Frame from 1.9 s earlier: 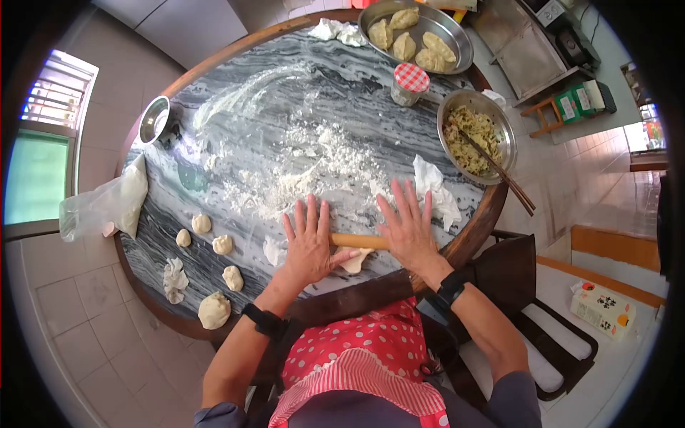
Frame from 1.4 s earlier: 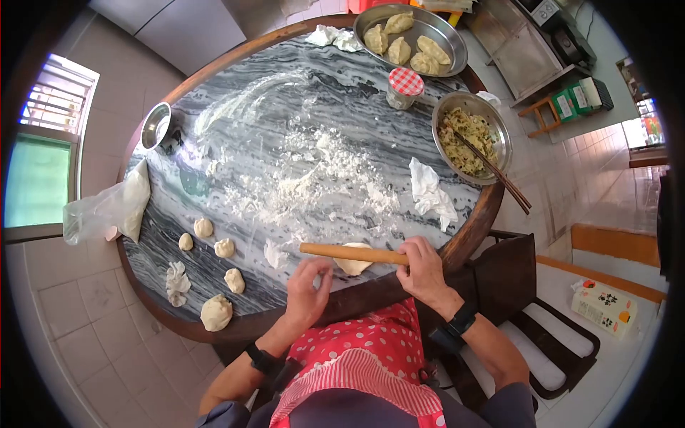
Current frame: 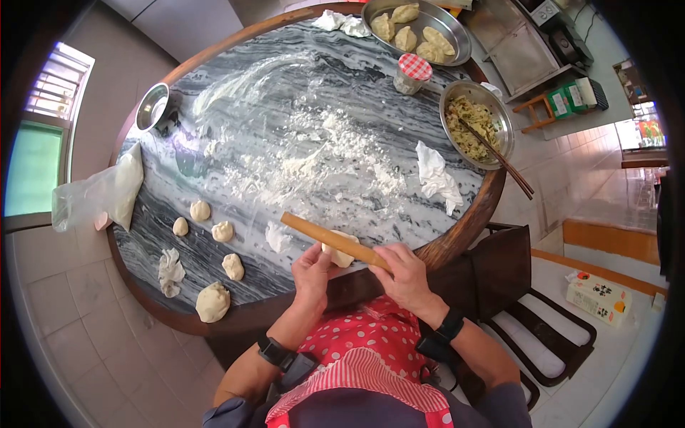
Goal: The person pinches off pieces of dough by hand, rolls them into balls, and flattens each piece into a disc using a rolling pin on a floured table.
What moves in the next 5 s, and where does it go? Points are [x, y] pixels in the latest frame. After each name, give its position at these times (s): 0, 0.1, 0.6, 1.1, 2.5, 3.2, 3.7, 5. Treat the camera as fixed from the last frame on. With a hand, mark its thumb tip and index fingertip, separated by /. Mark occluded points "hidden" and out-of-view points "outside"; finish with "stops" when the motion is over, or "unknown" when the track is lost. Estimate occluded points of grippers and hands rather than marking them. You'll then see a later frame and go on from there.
wooden rolling pin: [342, 244] [339, 251] [345, 248] [350, 232] [409, 214] [388, 216] [353, 242] [354, 206]
left hand: [328, 249]/[332, 241] [325, 253]/[327, 244] [331, 249]/[309, 215] [331, 224]/[308, 190] [344, 230]/[340, 224] [323, 233]/[328, 228] [311, 241]/[295, 216] [300, 190]/[282, 166]
right hand: [374, 268]/[378, 250] [370, 270]/[370, 249] [374, 254]/[373, 225] [370, 225]/[373, 191] [418, 260]/[431, 253] [407, 264]/[418, 255] [387, 262]/[386, 234] [386, 226]/[386, 195]

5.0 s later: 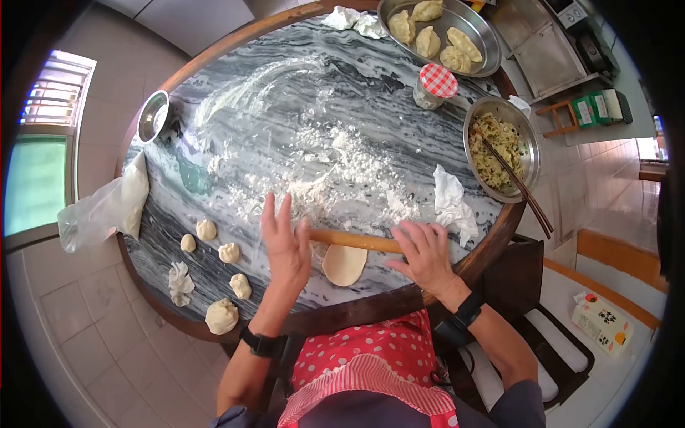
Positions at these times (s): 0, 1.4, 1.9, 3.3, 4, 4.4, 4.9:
wooden rolling pin: [362, 242] [431, 246] [440, 244] [342, 277] [345, 251] [345, 246] [370, 199]
flattened dough disc: [345, 262] [357, 270] [288, 183] [337, 266] stops
left hand: [305, 223]/[286, 196] [351, 271]/[353, 263] [301, 207]/[305, 186] [311, 284]/[292, 258] [344, 263]/[298, 214] [327, 239]/[284, 200] [332, 256]/[327, 244]
right hand: [394, 259]/[397, 230] [440, 297]/[444, 287] [448, 295]/[453, 285] [381, 294]/[373, 272] [378, 261]/[361, 246] [379, 249]/[367, 227] [405, 239]/[406, 226]

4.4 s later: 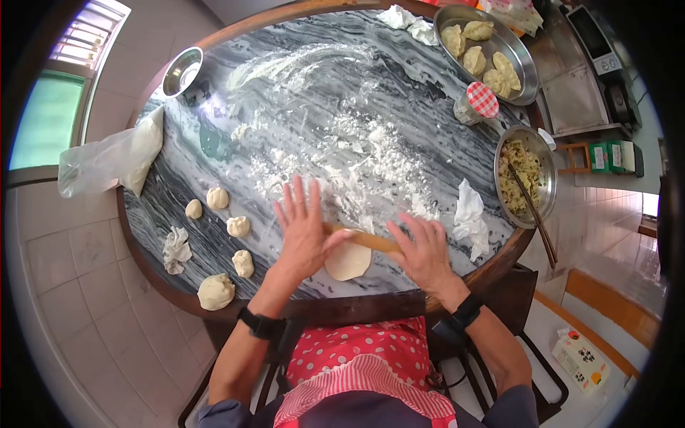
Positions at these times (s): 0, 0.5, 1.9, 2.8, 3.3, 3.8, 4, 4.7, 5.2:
wooden rolling pin: [366, 240] [401, 198] [374, 256] [384, 228] [379, 220] [431, 224] [441, 231] [379, 266] [386, 249]
flattened dough disc: [348, 258] [354, 256] [358, 246] [358, 246] [358, 246] [363, 249] stops
left hand: [348, 230]/[312, 181] [348, 248]/[347, 235] [364, 256]/[339, 206] [353, 193]/[336, 154] [343, 237]/[336, 218] [358, 239]/[352, 233] [367, 247]/[366, 240] [343, 262]/[323, 227] [369, 262]/[331, 203]
right hand: [397, 249]/[392, 225] [427, 244]/[430, 231] [398, 267]/[401, 242] [403, 228]/[418, 194] [407, 244]/[412, 234] [444, 267]/[441, 265] [450, 274]/[442, 272] [403, 282]/[405, 263] [407, 245]/[410, 215]

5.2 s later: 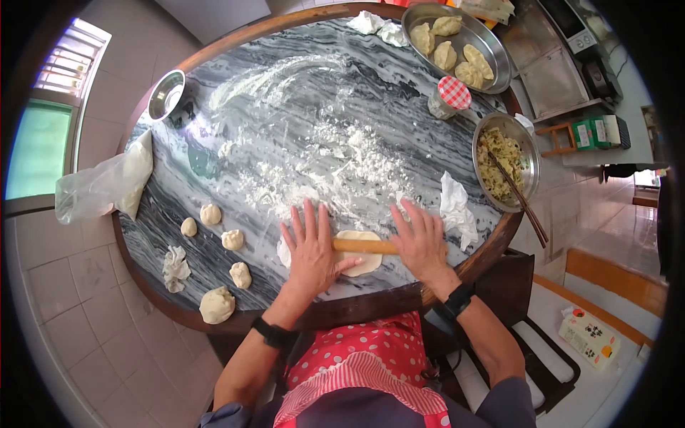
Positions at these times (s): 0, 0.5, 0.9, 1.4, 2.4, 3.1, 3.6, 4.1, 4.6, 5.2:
wooden rolling pin: [375, 247] [381, 233] [383, 231] [383, 204] [391, 255] [373, 249] [382, 226] [375, 214] [428, 220] [390, 247]
flattened dough disc: [358, 254] [358, 254] [358, 254] [358, 254] [350, 250] [360, 239] [360, 239] [360, 239] [362, 247] [357, 252]
right hand: [395, 241]/[395, 212] [393, 218]/[394, 186] [389, 222]/[394, 189] [406, 241]/[413, 227] [413, 285]/[424, 274] [391, 264]/[394, 240] [395, 240]/[399, 210] [405, 245]/[409, 225] [430, 265]/[439, 254] [414, 278]/[424, 259]

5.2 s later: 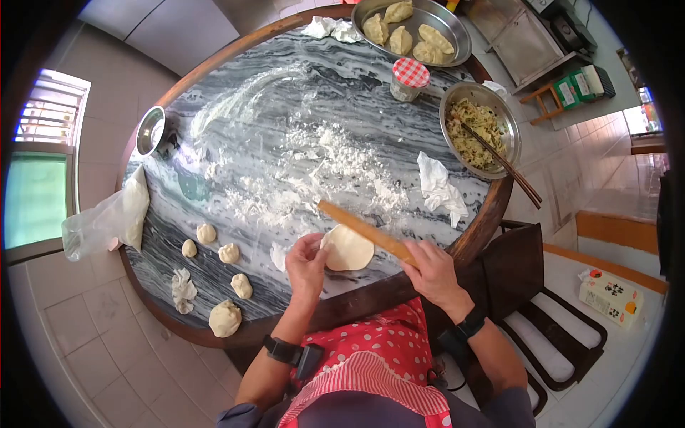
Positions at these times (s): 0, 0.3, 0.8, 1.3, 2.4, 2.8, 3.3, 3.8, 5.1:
wooden rolling pin: [375, 235] [366, 252] [362, 237] [361, 223] [345, 177] [405, 202] [370, 242] [350, 255] [351, 230]
flattened dough disc: [347, 247] [349, 246] [349, 246] [349, 246] [346, 239] [349, 241] [339, 254] [335, 256] [359, 255]
left hand: [323, 246]/[320, 235] [331, 255]/[311, 226] [360, 252]/[319, 201] [354, 228]/[314, 185] [322, 237]/[315, 221] [330, 234]/[325, 229] [318, 261]/[312, 258] [340, 286]/[319, 242] [350, 280]/[356, 264]
right hand: [405, 262]/[410, 241] [394, 264]/[385, 240] [386, 234]/[383, 200] [377, 210]/[373, 174] [377, 201]/[375, 179] [420, 235]/[423, 221] [395, 267]/[398, 248] [373, 271]/[366, 249] [390, 240]/[378, 224]

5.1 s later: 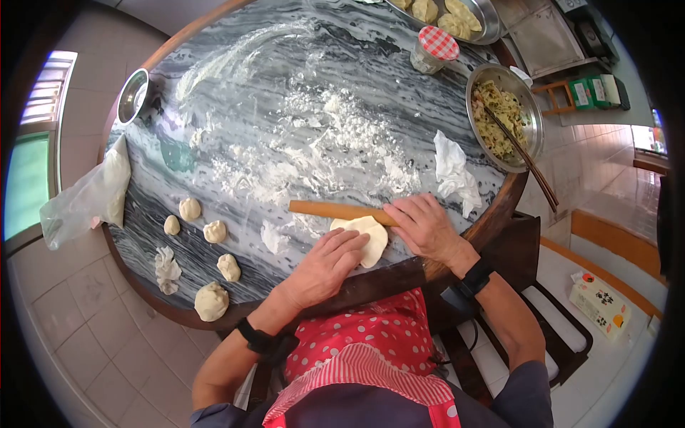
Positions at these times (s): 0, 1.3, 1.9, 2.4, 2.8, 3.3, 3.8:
wooden rolling pin: [355, 213] [416, 204] [436, 207] [383, 243] [384, 229] [384, 210] [383, 203]
flattened dough disc: [362, 240] [362, 250] [381, 237] [369, 226] stops
left hand: [351, 269]/[359, 252] [350, 239]/[348, 228] [366, 237]/[373, 228] [357, 262]/[337, 217] [374, 254]/[335, 198] [377, 231]/[331, 170] [383, 227]/[329, 158]
right hand: [398, 227]/[387, 209] [435, 246]/[442, 230] [450, 252]/[459, 237] [410, 261]/[407, 241] [414, 215]/[415, 187] [415, 185]/[413, 154] [412, 171]/[412, 138]

